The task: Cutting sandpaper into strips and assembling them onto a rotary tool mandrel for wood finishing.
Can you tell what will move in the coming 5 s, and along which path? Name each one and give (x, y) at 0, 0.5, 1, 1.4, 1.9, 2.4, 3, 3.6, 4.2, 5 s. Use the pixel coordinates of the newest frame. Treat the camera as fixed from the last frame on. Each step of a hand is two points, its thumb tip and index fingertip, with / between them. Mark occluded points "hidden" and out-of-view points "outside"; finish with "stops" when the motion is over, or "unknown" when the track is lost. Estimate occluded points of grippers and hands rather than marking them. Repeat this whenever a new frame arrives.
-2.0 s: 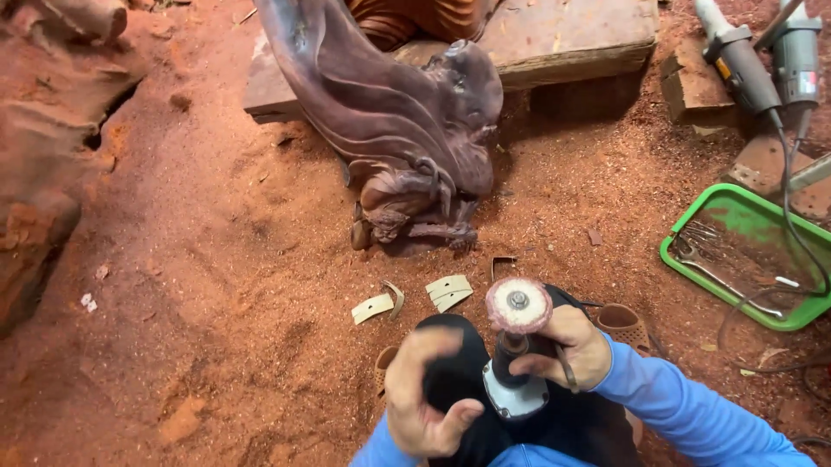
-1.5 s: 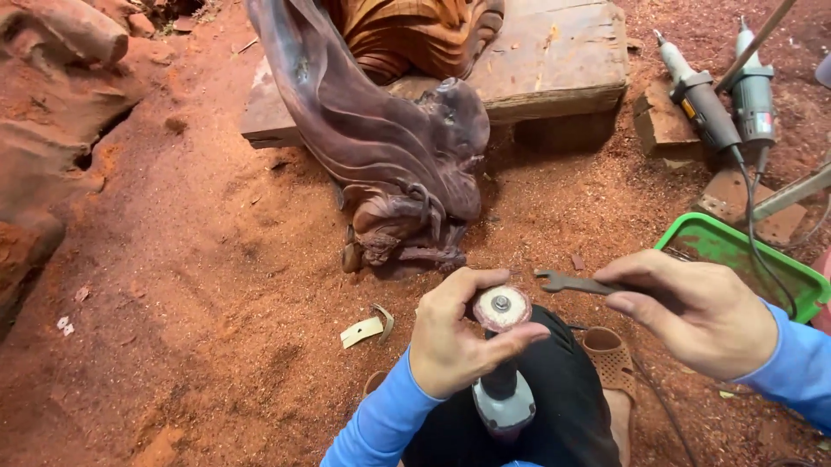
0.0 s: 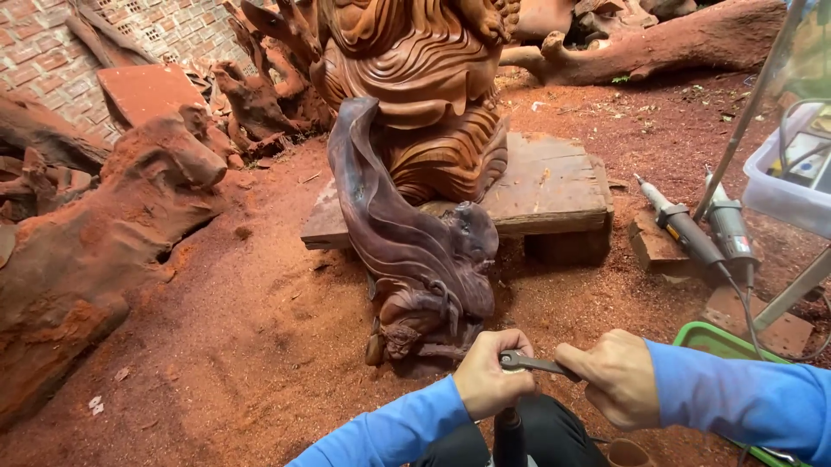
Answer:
rotary tool with mandrel: (509, 435) (518, 442) (528, 462) (521, 424) outside outside (527, 455) (523, 454) outside outside
worn round sanding disc: (513, 365) (531, 408) (518, 352) (510, 319) (518, 407) (513, 390) (503, 398) (503, 392) (508, 396) (515, 400)
small dark wrench: (539, 365) (539, 381) (566, 344) (586, 317) (612, 374) (591, 376) stops
small metal washer: hidden hidden hidden (508, 319) (515, 407) (504, 395) (486, 378) (490, 376) (494, 379) (516, 399)
left hand: (531, 386)/(527, 371) (538, 449)/(550, 427) (563, 386)/(563, 368) (528, 349)/(519, 292) (529, 421)/(543, 409) (525, 417)/(518, 384) (524, 431)/(493, 380) (521, 424)/(497, 379) (491, 401)/(506, 382) (499, 393)/(507, 377)
right hand: (599, 388)/(576, 372) (558, 356)/(557, 350) (448, 332)/(448, 326) (640, 296)/(642, 293) (624, 334)/(626, 331) (520, 381)/(507, 371) (533, 394)/(485, 376) (509, 395)/(497, 368) (510, 402)/(514, 384) (531, 404)/(530, 398)

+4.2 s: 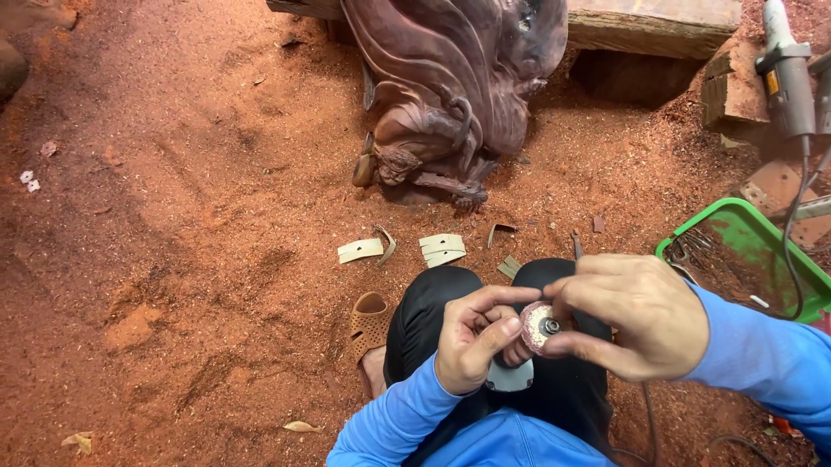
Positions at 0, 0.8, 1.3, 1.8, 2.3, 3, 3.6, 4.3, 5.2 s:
rotary tool with mandrel: (510, 371) (510, 367) (507, 343) stops
worn round sanding disc: (544, 328) (576, 308) (631, 266) (364, 287) (323, 290) (294, 301) hidden hidden hidden
small metal washer: (549, 327) (545, 319) hidden hidden hidden (575, 204) stops
sandpaper strip: (360, 250) (360, 250) (360, 250) (360, 250) (360, 250) (360, 250) (361, 252) (497, 160) (546, 302)
sandpaper strip: (388, 244) (388, 244) (388, 244) (388, 244) (388, 244) (388, 244) (379, 236) (444, 195) (483, 231)
left hand: (513, 322)/(534, 297) (532, 322)/(542, 297) (565, 294)/(578, 252) (593, 171)/(610, 132) (314, 285)/(308, 283) (282, 300)/(271, 305) (374, 256)/(371, 246) (446, 228)/(448, 200) (456, 267)/(466, 248)
right hand: (554, 347)/(565, 325) (556, 323)/(553, 313) (589, 297)/(585, 248) (586, 176)/(580, 164) (601, 221)/(594, 209) (510, 242)/(509, 230) (527, 238)/(519, 227) (497, 182)/(501, 176) (562, 325)/(560, 320)

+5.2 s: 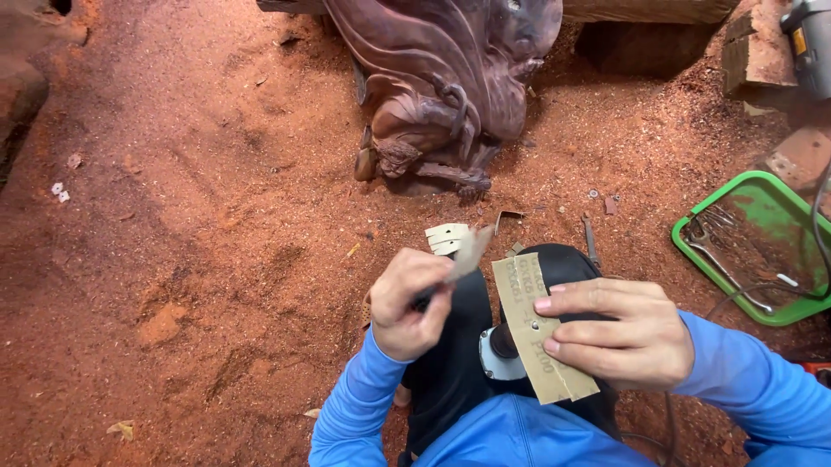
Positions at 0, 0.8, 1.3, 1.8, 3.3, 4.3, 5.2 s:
sandpaper strip: (540, 330) (582, 355) (591, 357) (461, 322) (560, 361) (552, 399) (572, 302)
sandpaper strip: (467, 253) (569, 300) (554, 314) (508, 344) (531, 316) (527, 285) (489, 335)
sandpaper strip: (447, 235) (447, 235) (447, 235) (447, 235) (624, 180) (529, 345) (537, 343)
left hand: (445, 287)/(450, 271) (544, 348)/(565, 319) (583, 402)/(567, 335) (497, 387)/(476, 358) (563, 399)/(537, 335) (532, 413)/(530, 364) (498, 385)/(488, 367)
right hand: (556, 357)/(555, 352) (626, 346)/(601, 309) (562, 298)/(549, 271) (528, 195)/(525, 176) (638, 213)/(645, 195) (566, 355)/(557, 356) (551, 376)/(540, 365)

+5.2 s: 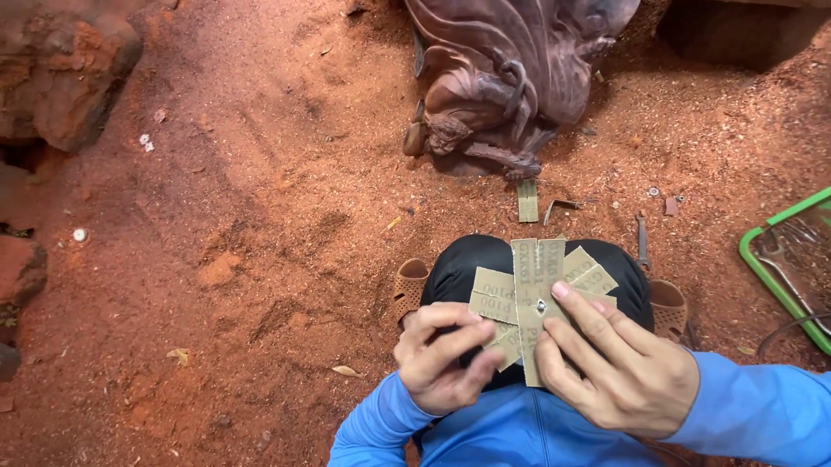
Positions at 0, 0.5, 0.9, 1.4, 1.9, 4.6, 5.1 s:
sandpaper strip: (584, 276) (573, 274) (571, 266) (573, 268) (575, 264) hidden hidden
sandpaper strip: (493, 296) (486, 289) (491, 291) (486, 292) (581, 318) hidden hidden
left hand: (500, 349)/(491, 329) (483, 334)/(479, 308) (502, 354)/(487, 306) (515, 351)/(516, 352) (558, 346)/(535, 272) unknown
right hand: (555, 347)/(544, 334) (550, 354)/(541, 332) (559, 355)/(548, 336) (563, 356)/(554, 337) (629, 347)/(585, 311) (618, 220)/(616, 217) (616, 223)/(634, 209)

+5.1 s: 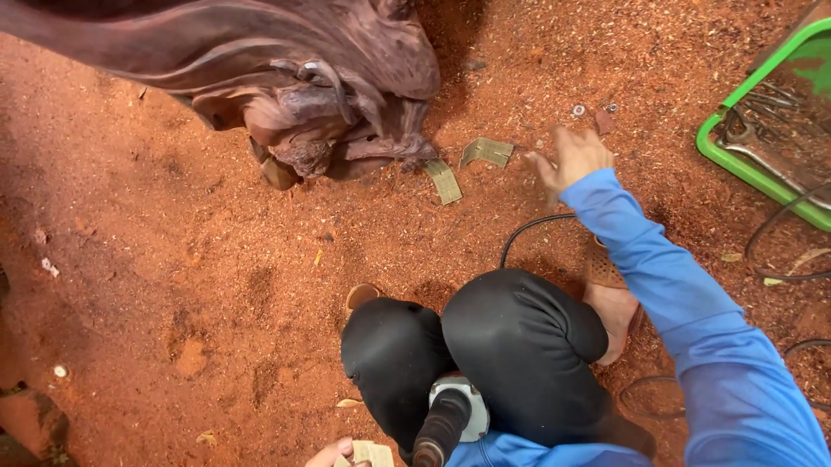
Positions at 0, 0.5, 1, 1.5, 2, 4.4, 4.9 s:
sandpaper strip: hidden (465, 431) outside outside outside hidden outside
sandpaper strip: hidden (411, 441) outside outside hidden hidden hidden
sandpaper strip: (443, 182) (443, 182) (443, 182) (443, 182) (443, 182) (443, 182) (462, 170)
sandpaper strip: (487, 153) (560, 79) (534, 281) (496, 439) (460, 410) hidden (456, 444)
sandpaper strip: (530, 165) (547, 160) (563, 154) stops
right hand: (537, 164)/(550, 136) (558, 108)/(559, 94) (494, 404)/(463, 366) outside outside/(412, 457) (530, 176)/(514, 166) (467, 180)/(458, 177)

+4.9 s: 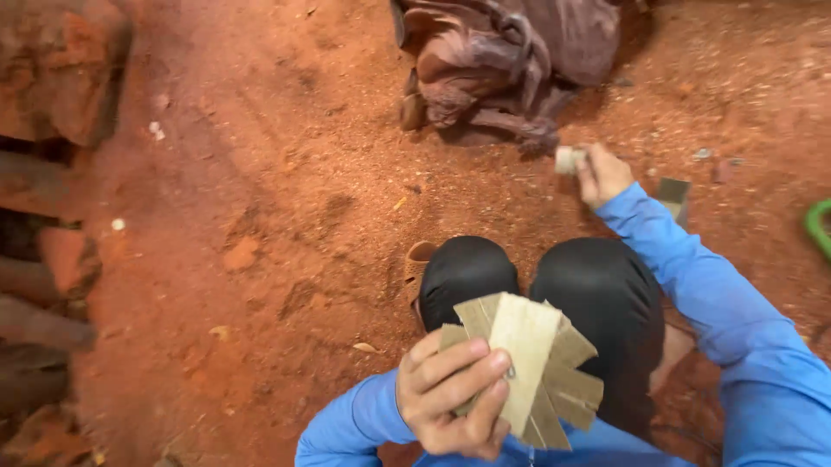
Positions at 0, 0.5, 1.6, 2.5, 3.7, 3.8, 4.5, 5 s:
sandpaper strip: (571, 393) (561, 423) hidden hidden hidden hidden hidden hidden
sandpaper strip: (571, 344) (563, 374) hidden hidden hidden hidden hidden hidden
sandpaper strip: (569, 160) (696, 204) (552, 335) (544, 340) (505, 321) (527, 322) (544, 393) (544, 401)
sandpaper strip: (519, 361) (510, 392) (499, 351) (496, 355) (518, 311) (527, 316) hidden hidden
sandpaper strip: (673, 197) (673, 197) (673, 197) (673, 197) (636, 188) (636, 183) (538, 346) (538, 359)
left hand: (509, 417)/(509, 389) outside/(515, 417) (501, 432)/(515, 432) (514, 449)/outside (525, 439)/(535, 392) (531, 445)/(543, 396) (508, 441)/(514, 437) (498, 443)/(505, 442)
right hand: (581, 163)/(574, 157) (726, 211)/(717, 191) (550, 375)/(542, 335) (546, 372)/(545, 325) (641, 214)/(637, 200) (659, 199)/(660, 184) (527, 353)/(509, 337) (527, 375)/(522, 365)

